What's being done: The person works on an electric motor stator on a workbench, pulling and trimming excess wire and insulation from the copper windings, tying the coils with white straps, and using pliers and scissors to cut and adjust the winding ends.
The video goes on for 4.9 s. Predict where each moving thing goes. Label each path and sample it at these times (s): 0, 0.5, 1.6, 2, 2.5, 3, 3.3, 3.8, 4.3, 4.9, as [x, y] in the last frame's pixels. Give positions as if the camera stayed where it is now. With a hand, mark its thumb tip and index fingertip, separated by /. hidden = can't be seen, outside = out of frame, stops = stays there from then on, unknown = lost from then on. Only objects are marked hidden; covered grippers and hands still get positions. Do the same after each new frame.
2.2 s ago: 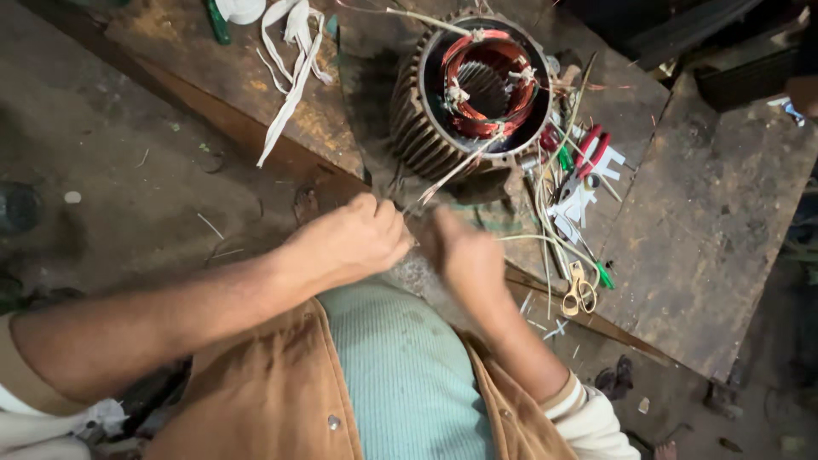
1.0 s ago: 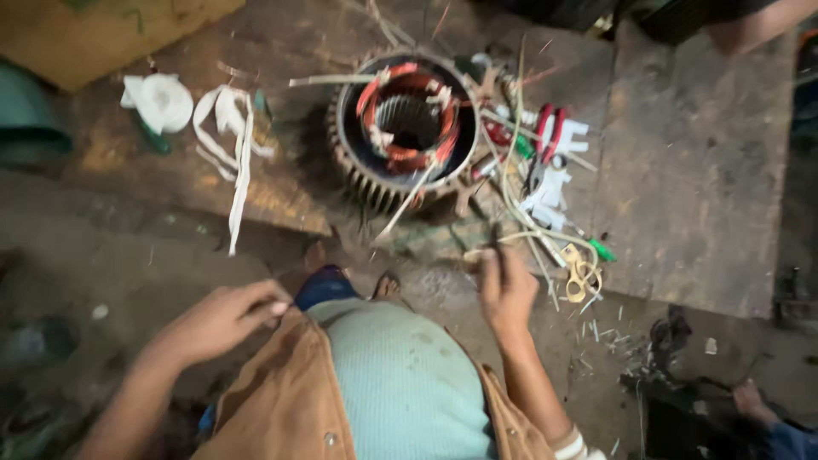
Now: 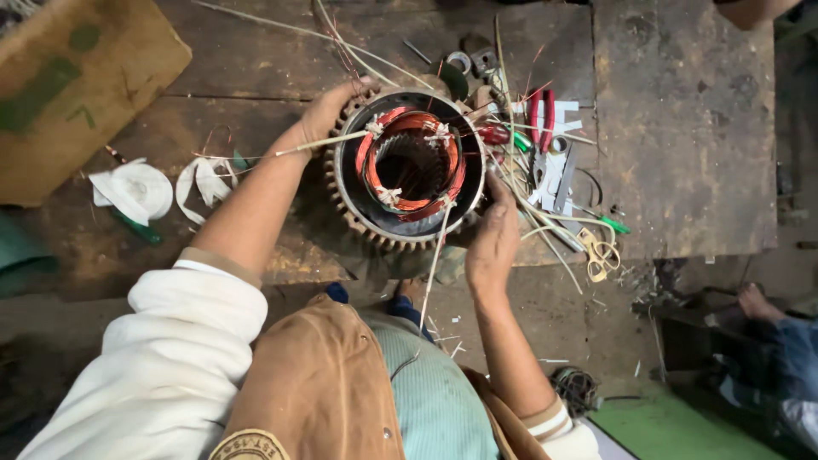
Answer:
motor stator with copper windings: [408, 166] [403, 184] stops
left hand: [403, 34]/[427, 58] [305, 139]/[330, 116] [438, 257]/[441, 243] [446, 263]/[459, 234] [456, 256]/[471, 239] stops
right hand: [503, 204]/[494, 175] [481, 109]/[453, 110] [446, 284]/[433, 276] [430, 280]/[421, 278] [429, 294]/[442, 290] [447, 270]/[455, 255] [450, 284]/[448, 276] [452, 271]/[453, 262] [450, 276]/[458, 264] [452, 273]/[460, 268]

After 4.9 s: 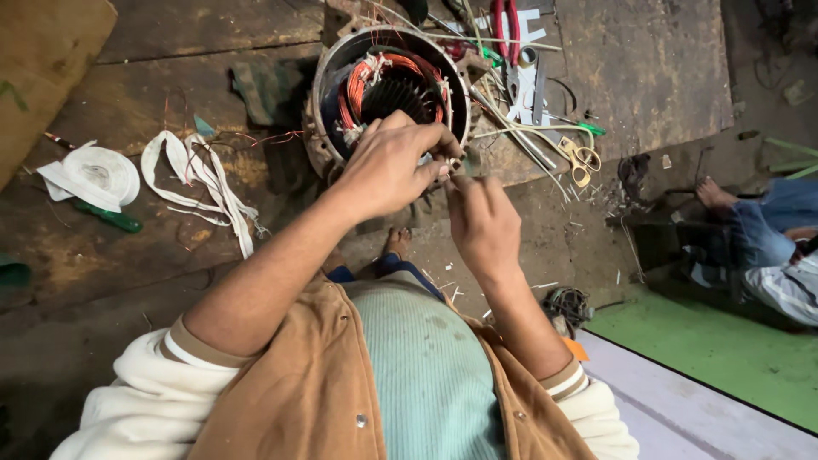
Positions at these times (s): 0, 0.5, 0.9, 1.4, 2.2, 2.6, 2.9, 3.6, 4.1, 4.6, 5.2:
red-handled pliers: [507, 41] [507, 41] [507, 41] [507, 41] [507, 41] [507, 41] [507, 41] [665, 57] [512, 134] [455, 183] [440, 166]
left hand: [460, 164]/[464, 142] [462, 164]/[464, 141] [459, 164]/[460, 142] [451, 166]/[455, 144] [453, 167]/[443, 148] [416, 231]/[405, 223] [420, 233]/[407, 229] [456, 210]/[428, 185] [437, 183]/[433, 178] [441, 195]/[428, 190] [445, 201]/[427, 199]
right hand: [451, 188]/[459, 180] [458, 200]/[464, 191] [470, 200]/[472, 198] [470, 200]/[447, 212] [473, 210]/[474, 208] [511, 99]/[526, 77] [518, 71]/[529, 35] [768, 27]/[724, 6] [507, 143]/[513, 108] [478, 206]/[468, 192] [444, 192]/[448, 197]

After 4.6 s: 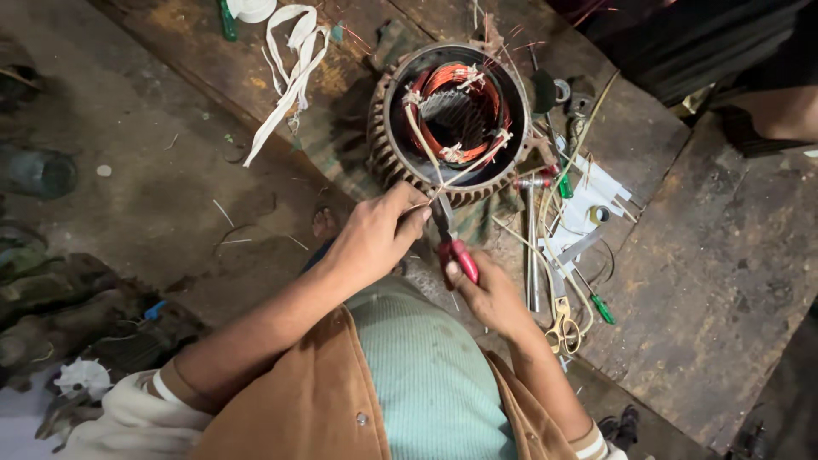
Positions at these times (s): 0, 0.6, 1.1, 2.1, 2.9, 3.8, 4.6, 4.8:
red-handled pliers: [452, 243] [454, 220] [450, 226] [402, 298] [417, 282] [421, 285] [423, 278] [422, 278]
left hand: [425, 211]/[421, 200] [424, 218]/[413, 205] [389, 216]/[399, 214] [349, 53]/[343, 33] [449, 205]/[444, 192] [465, 205]/[458, 188] stops
right hand: [448, 268]/[454, 256] [436, 232]/[437, 244] [432, 230]/[443, 228] [388, 310]/[405, 310] [398, 294]/[409, 309] [385, 301]/[422, 290] [400, 287]/[423, 287] [404, 279]/[426, 288]

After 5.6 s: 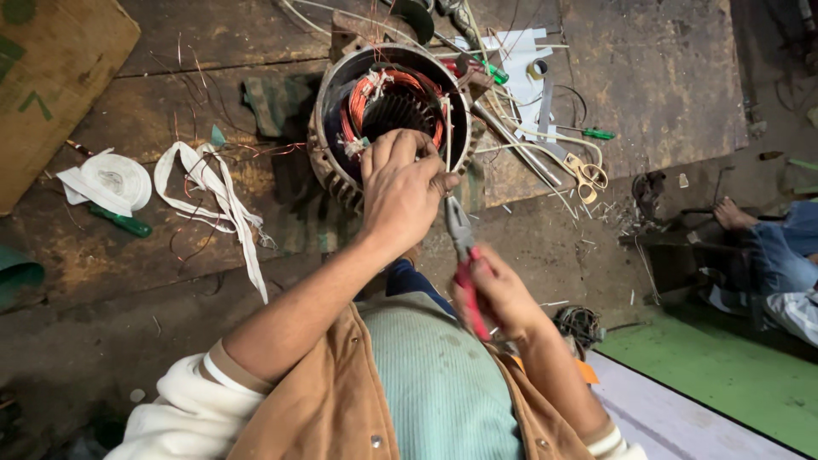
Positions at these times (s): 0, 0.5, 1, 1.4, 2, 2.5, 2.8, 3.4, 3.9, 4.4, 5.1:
red-handled pliers: [467, 262] [483, 242] [472, 242] [473, 244] [478, 262] [455, 267] [500, 239] [510, 151] [544, 162] stops
left hand: [464, 174]/[443, 169] [462, 177]/[440, 170] [463, 174]/[441, 171] [465, 174]/[442, 168] [466, 173]/[443, 165] [459, 180]/[441, 173] [445, 182]/[435, 171] [445, 194]/[431, 165] [441, 185]/[423, 169] [437, 173]/[430, 157] [437, 169]/[423, 169]
right hand: [456, 271]/[467, 260] [480, 263]/[495, 257] [457, 268]/[478, 252] [466, 271]/[481, 241] [470, 278]/[481, 275] [463, 256]/[449, 261] [492, 258]/[503, 256] [502, 173]/[505, 158] [440, 167]/[424, 150] [461, 149]/[446, 143] [456, 145]/[447, 144]

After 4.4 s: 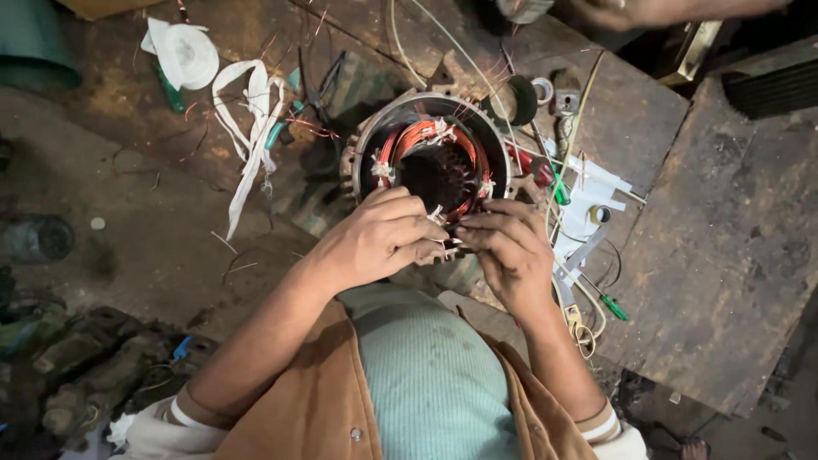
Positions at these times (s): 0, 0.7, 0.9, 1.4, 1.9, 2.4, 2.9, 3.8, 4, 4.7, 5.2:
left hand: [435, 253]/[439, 236] [439, 249]/[428, 240] [442, 247]/[430, 237] [419, 249]/[420, 236] [429, 249]/[428, 235] [430, 247]/[427, 236] [421, 247]/[422, 230] [415, 240]/[427, 225] [427, 241]/[438, 224] [438, 247]/[448, 232] [417, 251]/[428, 235]
right hand: [475, 246]/[463, 233] [475, 239]/[467, 234] [467, 246]/[461, 232] [456, 243]/[456, 232] [448, 245]/[453, 234] [458, 240]/[462, 234] [447, 244]/[453, 231] [457, 245]/[460, 231] [458, 244]/[462, 233] [482, 243]/[485, 234] [483, 225]/[493, 220]

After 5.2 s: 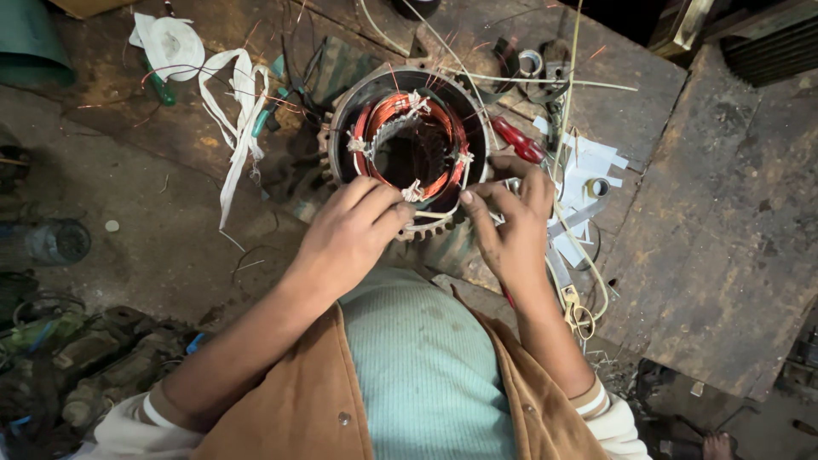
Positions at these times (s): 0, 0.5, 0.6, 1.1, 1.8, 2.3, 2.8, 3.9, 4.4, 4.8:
motor stator with copper windings: [408, 146] [408, 146] [408, 146] [408, 146] [408, 146] [408, 146] [408, 146] [399, 170] [423, 164] [423, 162]
left hand: [396, 226]/[407, 210] [395, 230]/[413, 211] [395, 232]/[413, 211] [398, 233]/[415, 210] [396, 210]/[388, 192] [393, 215]/[388, 182] [293, 136]/[298, 122] [404, 21]/[423, 31] [305, 94]/[286, 87] [346, 162]/[316, 128]
right hand: [466, 199]/[475, 194] [465, 177]/[476, 174] [467, 171]/[477, 169] [476, 158]/[479, 169] [467, 166]/[472, 141] [454, 187]/[481, 131] [512, 267]/[513, 255] [426, 258]/[477, 232] [514, 142]/[501, 106] [497, 165]/[514, 134]

